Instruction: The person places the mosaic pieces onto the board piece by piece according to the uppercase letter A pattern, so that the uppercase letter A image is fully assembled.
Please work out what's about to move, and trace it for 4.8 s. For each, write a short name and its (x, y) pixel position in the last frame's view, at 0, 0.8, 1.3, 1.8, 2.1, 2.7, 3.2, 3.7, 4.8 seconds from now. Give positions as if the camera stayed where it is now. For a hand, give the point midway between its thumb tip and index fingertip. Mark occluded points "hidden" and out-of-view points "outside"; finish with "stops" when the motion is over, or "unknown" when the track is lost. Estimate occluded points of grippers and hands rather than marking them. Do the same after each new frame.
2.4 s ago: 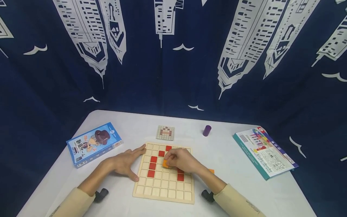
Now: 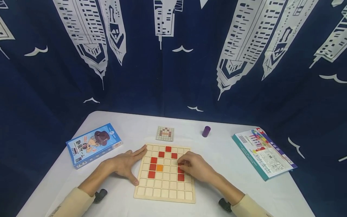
orange square mosaic tile: (204, 172) (204, 172) (204, 171) (203, 170) (202, 170) (201, 167) (188, 165) (171, 168) (166, 169)
right hand: (183, 165) (207, 171) (207, 172) (206, 171) (206, 171) (204, 167) (192, 164) (176, 166) (171, 168)

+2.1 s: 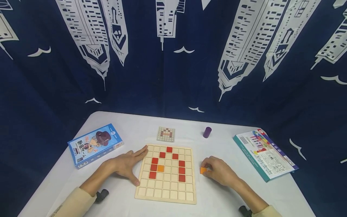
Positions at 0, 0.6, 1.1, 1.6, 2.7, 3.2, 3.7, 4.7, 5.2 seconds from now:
orange square mosaic tile: (203, 171) (202, 167) (189, 165) (173, 168) (167, 169) stops
orange square mosaic tile: (212, 174) (212, 174) (212, 174) (212, 174) (212, 174) (212, 174) (211, 172) (209, 170) (202, 165)
right hand: (207, 171) (205, 168) (193, 165) (177, 166) (172, 169) (177, 166) (202, 169) (212, 170) (205, 163)

